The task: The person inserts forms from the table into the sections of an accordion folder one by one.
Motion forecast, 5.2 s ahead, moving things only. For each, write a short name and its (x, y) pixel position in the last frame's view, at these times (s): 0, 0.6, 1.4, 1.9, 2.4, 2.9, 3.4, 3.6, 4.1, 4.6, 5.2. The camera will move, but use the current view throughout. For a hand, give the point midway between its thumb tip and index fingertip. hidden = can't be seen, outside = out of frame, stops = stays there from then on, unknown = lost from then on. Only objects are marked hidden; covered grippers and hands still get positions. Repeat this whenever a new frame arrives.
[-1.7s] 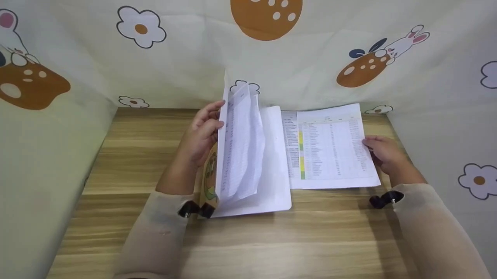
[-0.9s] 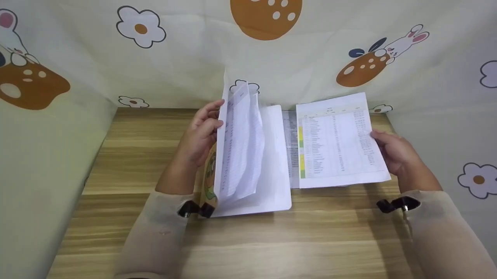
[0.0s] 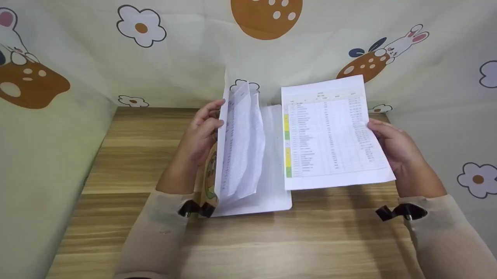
form with yellow and green margin: (332, 134) (321, 133) (312, 133) (298, 139) (288, 144) (284, 145) (280, 146) (278, 146) (272, 148) (271, 149) hidden
right hand: (360, 123) (350, 122) (343, 122) (331, 129) (316, 133) (302, 134) (291, 134) (288, 135) (280, 138) (275, 143) (279, 141)

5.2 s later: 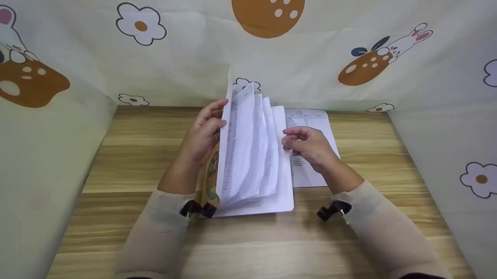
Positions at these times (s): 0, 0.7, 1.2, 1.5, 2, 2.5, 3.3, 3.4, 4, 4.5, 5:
form with gray margin: (306, 160) (306, 160) (306, 160) (306, 160) (306, 160) (306, 160) (318, 153) (319, 153) (320, 152) (329, 152) (347, 152)
right hand: (280, 140) (320, 129) (325, 135) (325, 138) (325, 141) (325, 142) (326, 141) (325, 142) (332, 141) (338, 141) (350, 137)

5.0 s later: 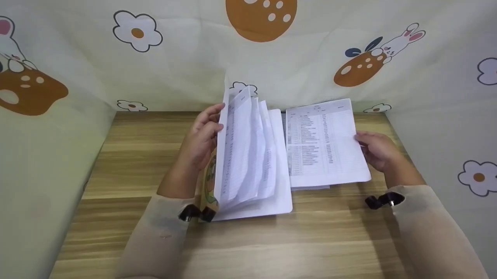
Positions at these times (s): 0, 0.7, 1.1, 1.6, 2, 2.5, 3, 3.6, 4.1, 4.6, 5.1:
form with gray margin: (324, 144) (334, 141) (328, 140) (330, 141) (324, 143) (310, 148) (312, 149) (302, 152) (296, 151) (290, 152) (282, 152)
right hand: (348, 138) (360, 137) (356, 137) (360, 137) (354, 140) (340, 144) (342, 145) (327, 145) (313, 142) (298, 142) (285, 143)

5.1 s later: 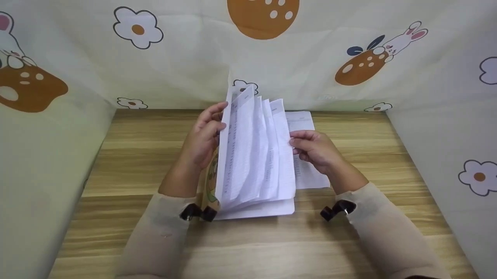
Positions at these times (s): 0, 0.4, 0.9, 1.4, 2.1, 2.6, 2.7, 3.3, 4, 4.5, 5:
white printed form: (306, 167) (306, 167) (306, 167) (306, 167) (306, 167) (300, 150) (300, 149) (304, 150) (309, 146) (316, 146) (329, 145)
right hand: (286, 141) (279, 143) (275, 143) (290, 135) (311, 138) (309, 144) (309, 144) (316, 144) (324, 143) (335, 141) (350, 138)

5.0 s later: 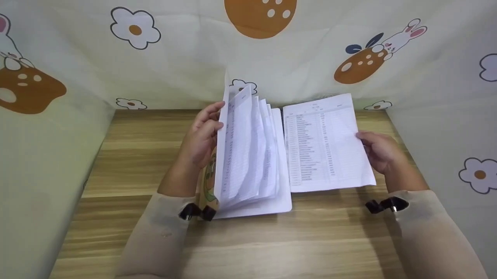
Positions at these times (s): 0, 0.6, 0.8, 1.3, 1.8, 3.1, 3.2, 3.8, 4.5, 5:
white printed form: (325, 144) (331, 140) (330, 139) (321, 141) (308, 148) (297, 154) (295, 154) (286, 154) (280, 154) (277, 155)
right hand: (350, 137) (357, 133) (356, 133) (352, 136) (340, 142) (312, 146) (309, 146) (292, 146) (280, 143) (275, 144)

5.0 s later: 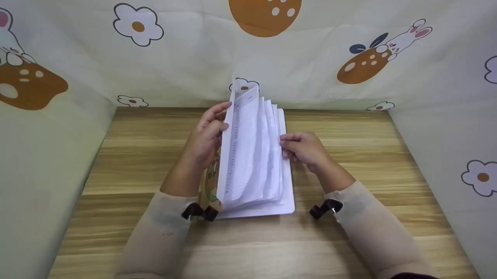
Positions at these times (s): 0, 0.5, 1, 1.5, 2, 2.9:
left hand: (226, 117) (225, 116) (226, 116) (233, 119) (246, 128) (263, 147)
right hand: (277, 144) (283, 140) (301, 132) (308, 131) (308, 134) (305, 135)

